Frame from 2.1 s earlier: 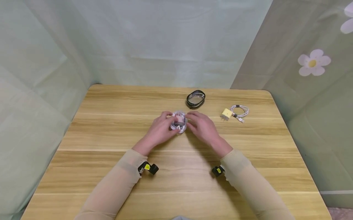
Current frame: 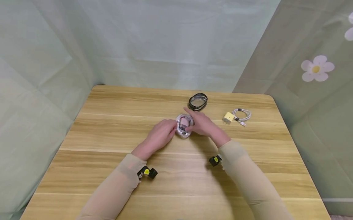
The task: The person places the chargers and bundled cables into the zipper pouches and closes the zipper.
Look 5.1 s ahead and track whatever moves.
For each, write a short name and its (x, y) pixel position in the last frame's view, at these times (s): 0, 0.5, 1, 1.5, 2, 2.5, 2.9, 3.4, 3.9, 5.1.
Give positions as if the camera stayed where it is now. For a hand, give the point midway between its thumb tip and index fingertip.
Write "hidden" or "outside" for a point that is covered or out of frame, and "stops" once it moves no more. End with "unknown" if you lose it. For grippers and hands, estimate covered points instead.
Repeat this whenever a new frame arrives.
coiled white cable with pink charger: (185, 126) (186, 129) (188, 129) (189, 131) (191, 126) (190, 129) (190, 130) (191, 128) (193, 125) (189, 133)
left hand: (170, 130) (172, 131) (173, 130) (174, 130) (174, 120) (176, 122) (174, 121) (173, 122) (172, 121) (179, 121)
right hand: (178, 118) (180, 125) (182, 127) (184, 131) (184, 125) (184, 132) (184, 132) (185, 130) (188, 128) (180, 133)

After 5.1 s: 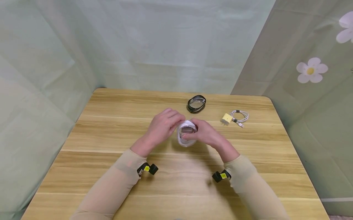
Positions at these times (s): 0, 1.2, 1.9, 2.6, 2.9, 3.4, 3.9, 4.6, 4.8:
coiled white cable with pink charger: (187, 133) (189, 131) (191, 127) (184, 133) (184, 135) (185, 134) (187, 134) (187, 134) (187, 136)
right hand: (178, 133) (180, 129) (183, 126) (177, 130) (178, 135) (178, 134) (181, 133) (179, 133) (177, 135)

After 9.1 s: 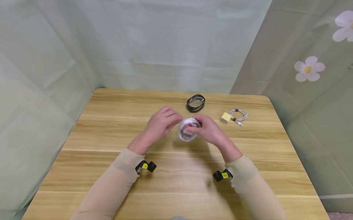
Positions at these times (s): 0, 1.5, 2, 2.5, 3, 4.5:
coiled white cable with pink charger: (189, 130) (184, 131) (183, 131) (182, 132) (182, 132) (173, 127)
left hand: (175, 120) (168, 125) (168, 126) (167, 126) (172, 137) (169, 135)
right hand: (182, 128) (180, 124) (181, 126) (183, 130) (184, 139) (174, 136)

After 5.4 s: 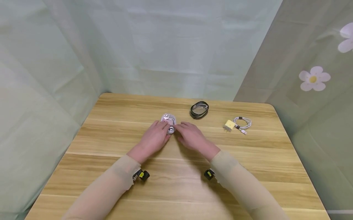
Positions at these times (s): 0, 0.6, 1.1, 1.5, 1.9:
coiled white cable with pink charger: (169, 123) (166, 119) (162, 115) (158, 110) (154, 106)
left hand: (164, 130) (162, 126) (158, 121) (154, 116) (150, 112)
right hand: (170, 132) (167, 127) (170, 124) (175, 123) (180, 121)

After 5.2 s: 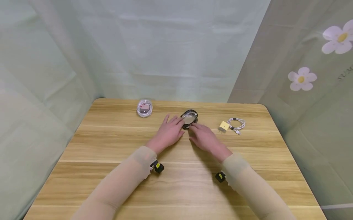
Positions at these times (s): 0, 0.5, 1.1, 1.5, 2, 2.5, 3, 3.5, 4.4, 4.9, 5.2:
coiled black cable: (189, 119) (188, 125) (187, 128) (187, 129) (187, 129) (187, 129) (188, 129) (188, 129) (184, 131) (184, 134) (185, 134)
left hand: (179, 126) (177, 130) (173, 135) (174, 134) (174, 139) (173, 138) (174, 138) (172, 138) (166, 132) (177, 134) (178, 133)
right hand: (184, 132) (182, 139) (181, 143) (181, 144) (181, 145) (181, 145) (182, 144) (183, 144) (183, 145) stops

